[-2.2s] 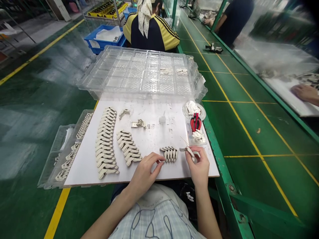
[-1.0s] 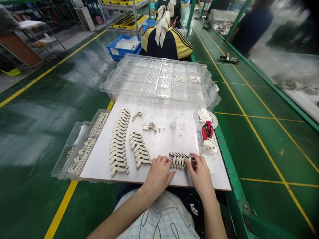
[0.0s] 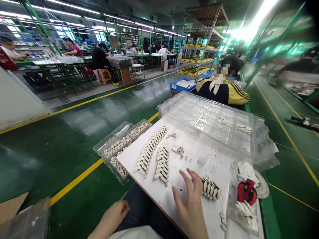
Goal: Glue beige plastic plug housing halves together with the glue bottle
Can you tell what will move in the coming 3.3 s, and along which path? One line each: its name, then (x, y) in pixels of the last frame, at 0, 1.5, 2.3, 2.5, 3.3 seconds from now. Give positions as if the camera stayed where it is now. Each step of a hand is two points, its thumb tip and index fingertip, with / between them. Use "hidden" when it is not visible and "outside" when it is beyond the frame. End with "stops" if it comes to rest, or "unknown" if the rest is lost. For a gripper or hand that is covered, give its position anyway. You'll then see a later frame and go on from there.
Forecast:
left hand: (130, 208)/(129, 215) (153, 219)/(152, 225) (174, 212)/(183, 198) (174, 214)/(183, 209) (191, 199)/(198, 190)
right hand: (176, 186)/(180, 173) (197, 198)/(198, 200) (220, 192)/(223, 184) (228, 186)/(228, 181) (217, 181)/(221, 185)

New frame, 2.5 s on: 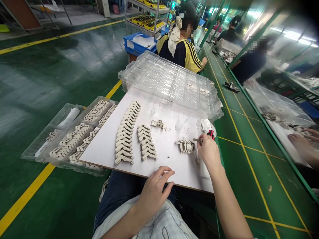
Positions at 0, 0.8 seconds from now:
left hand: (171, 182)/(176, 174) (178, 163)/(182, 153)
right hand: (200, 142)/(199, 138) (191, 141)/(194, 142)

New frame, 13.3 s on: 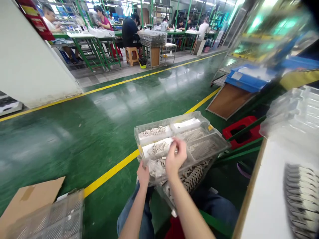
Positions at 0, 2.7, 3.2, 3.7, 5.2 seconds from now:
clear compartment tray with loose parts: (179, 146) (172, 153) (170, 153) (172, 152) (172, 148)
white paper slip with handwriting: (186, 124) (199, 121) hidden hidden (182, 127)
left hand: (148, 165)/(145, 161) (143, 177)/(138, 167) (144, 178)/(139, 168) (144, 179)/(139, 169) (145, 178)/(140, 166)
right hand: (175, 145)/(169, 140) (190, 123)/(192, 124) unknown

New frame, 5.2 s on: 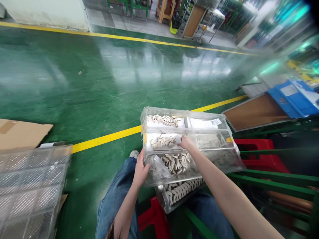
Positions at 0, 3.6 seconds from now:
clear compartment tray with loose parts: (189, 145) (209, 131)
white paper slip with handwriting: (205, 123) (217, 122)
plain white paper liner: (163, 141) (175, 161)
left hand: (147, 165)/(145, 148) (174, 124)/(175, 116)
right hand: (177, 138)/(179, 137) (175, 165)/(178, 163)

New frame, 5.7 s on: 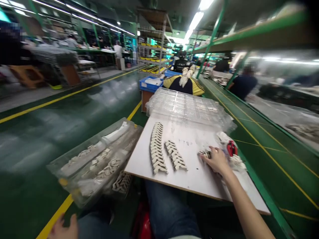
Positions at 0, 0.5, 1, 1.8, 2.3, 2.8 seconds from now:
short stack of beige plug housings: (206, 156) (158, 148) (117, 141) (131, 152) (121, 154) (86, 162)

